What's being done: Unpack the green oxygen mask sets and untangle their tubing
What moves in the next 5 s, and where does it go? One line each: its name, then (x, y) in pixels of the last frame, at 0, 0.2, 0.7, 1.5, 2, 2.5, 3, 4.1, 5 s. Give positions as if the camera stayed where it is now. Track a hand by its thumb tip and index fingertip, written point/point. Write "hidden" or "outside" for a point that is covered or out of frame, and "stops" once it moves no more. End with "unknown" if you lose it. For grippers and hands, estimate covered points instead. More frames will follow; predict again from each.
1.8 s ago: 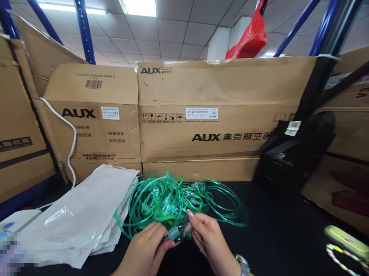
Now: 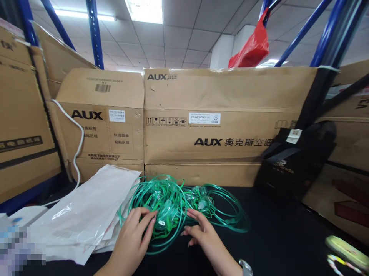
green oxygen mask with long looped tubing: (163, 215) (164, 216) (167, 219) (172, 231) (203, 225) (208, 226) (215, 231) (210, 234) (204, 236)
left hand: (154, 222)/(158, 213) (158, 226)/(158, 221) (161, 231)/(158, 230) (172, 259)/(175, 249) (162, 235)/(163, 219) (155, 233)/(160, 227) (167, 246)/(171, 234) outside/(165, 254) outside/(175, 262)
right hand: (186, 225)/(187, 211) (184, 222)/(186, 212) (186, 218)/(189, 229) (187, 223)/(182, 233) (232, 188)/(224, 188) (240, 181)/(234, 182) (254, 180)/(255, 184) (262, 179)/(249, 179) (234, 186)/(231, 191)

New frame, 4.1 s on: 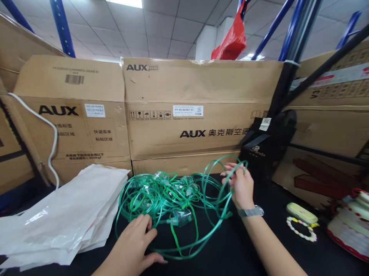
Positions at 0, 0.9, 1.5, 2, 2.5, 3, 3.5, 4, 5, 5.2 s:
green oxygen mask with long looped tubing: (195, 215) (189, 217) (170, 226) (173, 198) (156, 165) (155, 188) (163, 200) (158, 198) (175, 220) (179, 222)
left hand: (162, 259)/(156, 240) (165, 260)/(165, 245) (161, 224)/(152, 204) (155, 126)/(157, 148) (45, 41)/(94, 91) (100, 103)/(116, 127) (110, 114)/(129, 135) (96, 119)/(113, 132) (138, 151)/(134, 153) (155, 168)/(151, 173)
right hand: (239, 163)/(229, 164) (216, 171)/(214, 176) (179, 202)/(174, 203) (187, 237)/(169, 197) (187, 196)/(183, 198) (186, 204)/(184, 206) outside/(159, 249) unknown

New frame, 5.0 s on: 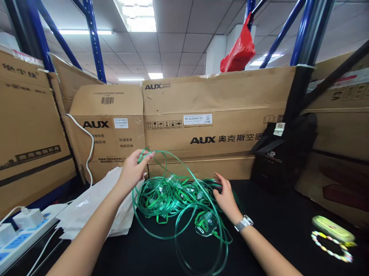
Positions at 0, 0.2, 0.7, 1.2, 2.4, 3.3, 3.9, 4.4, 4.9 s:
green oxygen mask with long looped tubing: (184, 215) (188, 218) (189, 218) (178, 213) (178, 184) (170, 173) (175, 182) (183, 166) (166, 169)
left hand: (155, 155)/(152, 157) (168, 170)/(165, 175) (168, 165)/(166, 175) (122, 140)/(125, 146) (173, 164)/(165, 175) (136, 138)/(135, 155) (163, 151)/(159, 166) (155, 146)/(154, 161) (130, 141)/(133, 154)
right hand: (215, 188)/(215, 175) (213, 186)/(208, 176) (202, 191)/(198, 195) (229, 177)/(231, 175) (185, 161)/(183, 169) (179, 163)/(174, 161) (177, 163)/(171, 164) (211, 139)/(203, 143) (176, 157)/(170, 157)

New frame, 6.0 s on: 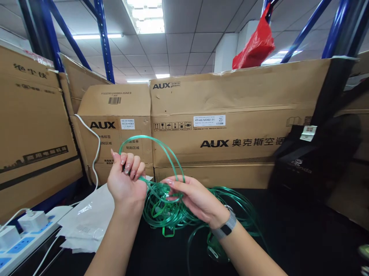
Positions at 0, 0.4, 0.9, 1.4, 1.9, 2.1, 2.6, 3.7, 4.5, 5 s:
green oxygen mask with long looped tubing: (164, 175) (174, 170) (217, 183) (212, 171) (203, 170) (206, 174) (227, 187) (169, 170) (153, 178) (141, 181)
left hand: (116, 150)/(123, 165) (142, 149)/(144, 160) (202, 171)/(202, 189) (185, 166)/(186, 180) (175, 164)/(175, 175) (183, 168)/(187, 178) (209, 184)/(231, 194) (139, 145)/(151, 145) (116, 148)/(118, 149) (82, 147)/(89, 148)
right hand: (168, 182)/(165, 181) (197, 156)/(193, 164) (245, 144)/(233, 139) (250, 140)/(237, 142) (235, 144)/(221, 148) (243, 141)/(228, 146) (270, 140)/(250, 145) (199, 162)/(189, 170) (195, 213)/(191, 212) unknown

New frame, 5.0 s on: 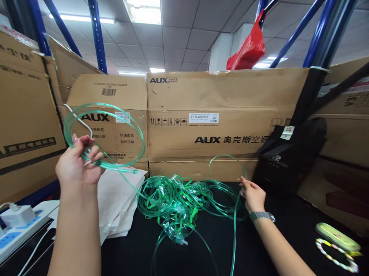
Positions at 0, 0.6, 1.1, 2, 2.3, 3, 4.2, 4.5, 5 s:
green oxygen mask with long looped tubing: (138, 172) (134, 169) (135, 168) (143, 172) (144, 171) (146, 175) (169, 191) stops
left hand: (78, 137)/(86, 139) (93, 136)/(103, 138) (92, 135)/(102, 137) (108, 133)/(118, 138) (110, 133)/(120, 138) (103, 131)/(117, 139) (158, 152)/(162, 158) stops

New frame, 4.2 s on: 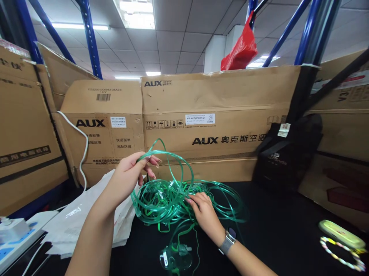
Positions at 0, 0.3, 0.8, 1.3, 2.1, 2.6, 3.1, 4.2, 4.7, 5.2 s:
green oxygen mask with long looped tubing: (167, 195) (167, 196) (166, 196) (168, 196) (181, 217) (182, 208) (184, 191) (199, 184) (199, 174) (200, 178)
left hand: (153, 157)/(158, 162) (152, 157)/(157, 161) (152, 157)/(157, 161) (152, 157)/(157, 161) (165, 162)/(171, 177) (163, 156)/(161, 163) (161, 148)/(155, 169) (182, 164)/(179, 163) (206, 175)/(201, 168) (176, 155)/(192, 169)
right hand: (188, 199)/(184, 198) (190, 199)/(183, 201) (190, 198)/(184, 200) (190, 195)/(186, 201) (193, 191)/(183, 183) (194, 182)/(186, 180) (185, 163)/(184, 147) (221, 145)/(216, 139) (232, 142)/(230, 136) unknown

